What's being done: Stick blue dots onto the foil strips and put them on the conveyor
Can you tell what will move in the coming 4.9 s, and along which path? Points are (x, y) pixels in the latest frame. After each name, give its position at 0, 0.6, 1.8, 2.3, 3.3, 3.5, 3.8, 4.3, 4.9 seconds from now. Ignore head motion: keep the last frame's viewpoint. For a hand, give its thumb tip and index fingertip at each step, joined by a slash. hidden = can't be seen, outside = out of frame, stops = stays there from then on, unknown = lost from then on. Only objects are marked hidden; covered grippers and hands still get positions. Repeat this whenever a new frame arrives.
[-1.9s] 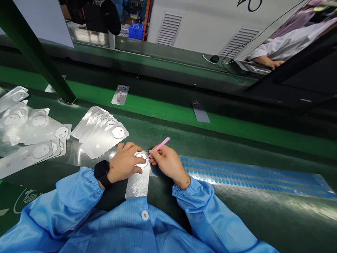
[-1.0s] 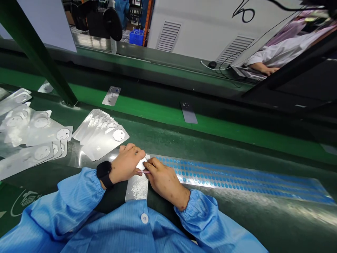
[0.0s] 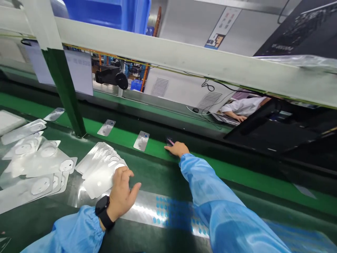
pink tweezers: (171, 142) (159, 183) (167, 197) (165, 197) (160, 191) stops
silver foil plate: (172, 143) (145, 199) (140, 231) (140, 232) (140, 226) (141, 227) (141, 226) stops
blue dot sticker: hidden hidden (154, 216) (153, 218) (145, 211) (145, 211) (145, 211) (145, 210) hidden
left hand: (135, 181)/(133, 177) (139, 182)/(133, 163) (139, 220)/(145, 201) (138, 223)/(145, 201) (139, 224)/(142, 203) (139, 225)/(142, 204) (139, 225)/(142, 204) (138, 224)/(143, 206) (139, 223)/(143, 217)
right hand: (164, 144)/(171, 144) (154, 189)/(149, 188) (154, 203)/(157, 206) (153, 203)/(158, 209) (149, 195)/(150, 202) (149, 195)/(150, 202) (149, 195)/(150, 202) (148, 196)/(149, 202) (151, 196)/(152, 201)

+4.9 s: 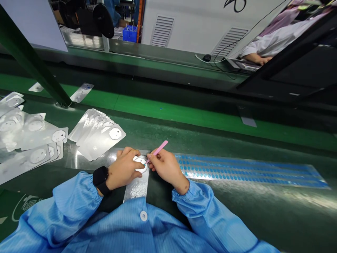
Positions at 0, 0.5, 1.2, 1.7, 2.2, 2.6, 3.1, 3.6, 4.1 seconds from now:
pink tweezers: (158, 150) (143, 175) (148, 160) (179, 97) (171, 145) (170, 142) (171, 144) (172, 143) (162, 147)
silver foil plate: (137, 180) (136, 181) (130, 184) (145, 103) stops
silver foil plate: (103, 143) (103, 143) (103, 143) (107, 140) (119, 132) (140, 173) (139, 178) (140, 177) (142, 179)
blue dot sticker: hidden hidden hidden hidden hidden hidden (157, 156) (158, 157) (148, 163)
left hand: (140, 175)/(144, 170) (139, 172)/(142, 163) (141, 168)/(140, 152) (116, 139)/(121, 128) (121, 111)/(117, 106) (145, 158)/(148, 152) (144, 172)/(147, 157) (143, 175)/(145, 156) (145, 175)/(147, 157)
right hand: (149, 154)/(150, 158) (148, 175)/(142, 168) (147, 167)/(146, 157) (167, 105)/(169, 104) (162, 146)/(162, 150) (159, 144)/(161, 147) (159, 147)/(163, 149) (162, 145)/(164, 150) (150, 151)/(153, 155)

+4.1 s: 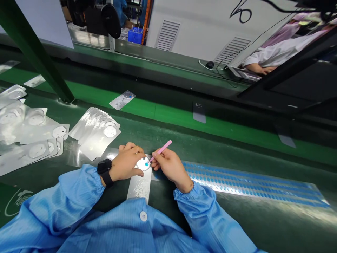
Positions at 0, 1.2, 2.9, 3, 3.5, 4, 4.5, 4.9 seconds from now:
pink tweezers: (162, 150) (160, 149) (160, 130) (160, 104) (165, 101) (171, 97) (190, 148) (173, 152)
silver foil plate: (140, 180) (141, 178) (135, 152) (139, 125) (123, 98) stops
silver foil plate: (199, 112) (199, 112) (199, 112) (199, 112) (174, 107) (156, 104) (141, 172) (141, 181)
left hand: (143, 177)/(146, 159) (142, 176)/(145, 163) (152, 167)/(151, 156) (174, 201)/(162, 183) unknown
right hand: (149, 152)/(152, 157) (150, 153)/(151, 157) (149, 138)/(152, 135) (148, 114)/(151, 112) unknown

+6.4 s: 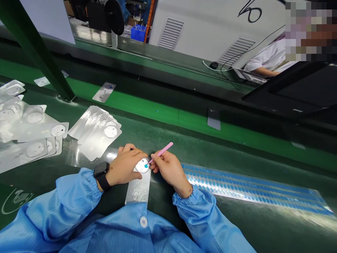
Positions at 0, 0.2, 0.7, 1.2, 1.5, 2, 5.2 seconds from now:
silver foil plate: (139, 182) (139, 182) (139, 182) (139, 182) (139, 182) (140, 181) (120, 94)
silver foil plate: (214, 118) (214, 118) (214, 118) (214, 118) (214, 118) (214, 118) (136, 169)
left hand: (140, 177)/(147, 159) (140, 177)/(147, 158) (140, 177)/(148, 159) (140, 177)/(148, 158) (140, 177)/(148, 159) (139, 176)/(145, 167) (139, 159)/(139, 134)
right hand: (150, 154)/(151, 158) (150, 153)/(152, 159) (150, 153)/(151, 159) (150, 153)/(151, 159) (150, 154)/(151, 159) (150, 155)/(150, 159) (153, 162)/(152, 160)

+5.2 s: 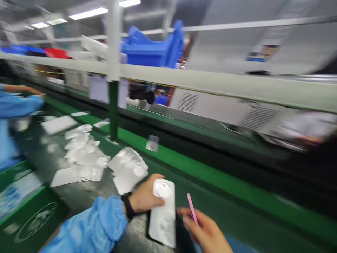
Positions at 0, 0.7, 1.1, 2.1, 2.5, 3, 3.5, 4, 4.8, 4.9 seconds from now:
pink tweezers: (192, 209) (202, 217) (199, 219) (191, 205) (190, 205) (192, 205) (190, 205) (191, 205) (209, 219) (203, 228)
silver foil plate: (163, 212) (182, 225) (178, 224) (173, 224) (174, 225) (174, 225) (174, 225) (174, 225) (171, 228) (171, 227)
blue dot sticker: hidden hidden (182, 236) (173, 220) stops
left hand: (163, 206)/(163, 178) (162, 225)/(169, 208) (163, 231)/(171, 213) (164, 235)/(171, 211) stops
right hand: (179, 213)/(177, 214) (188, 216)/(190, 221) (184, 217)/(188, 224) (178, 203)/(180, 212) (178, 204)/(179, 212) (178, 203)/(180, 211) (177, 204)/(180, 211) (179, 206)/(180, 211) (193, 216)/(189, 219) (195, 223)/(188, 222)

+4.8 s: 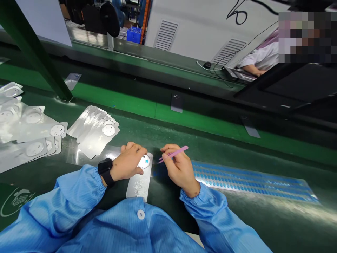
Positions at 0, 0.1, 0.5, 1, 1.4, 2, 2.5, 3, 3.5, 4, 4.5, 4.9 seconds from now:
pink tweezers: (174, 154) (169, 161) (147, 171) (151, 157) (153, 98) (161, 88) (187, 141) (167, 159) (166, 159) (170, 150) (161, 148) (161, 149)
silver foil plate: (140, 177) (139, 177) (138, 178) (137, 181) (136, 115) (111, 77) stops
silver foil plate: (176, 102) (176, 102) (176, 102) (176, 102) (176, 102) (148, 89) (138, 173) (144, 178) (142, 176) stops
blue dot sticker: hidden hidden hidden hidden hidden hidden hidden hidden (154, 174) (153, 165) (147, 162) (147, 162)
left hand: (141, 173)/(145, 157) (141, 173)/(145, 157) (142, 172)/(145, 157) (141, 173)/(145, 155) (135, 146)/(131, 137) (128, 137)/(124, 130) (138, 157)/(137, 137) (139, 169)/(145, 155) (140, 171)/(146, 157) (141, 172)/(146, 151) (142, 172)/(146, 155) (141, 173)/(146, 155)
right hand: (162, 156)/(159, 158) (163, 160)/(158, 161) (149, 170)/(144, 164) (149, 169)/(148, 157) (144, 108)/(146, 103) (157, 102)/(156, 104) (176, 144)/(172, 147) (157, 161)/(160, 162) (156, 160)/(160, 163) (159, 149)/(161, 155) (151, 148)/(154, 154) (151, 149)/(154, 155)

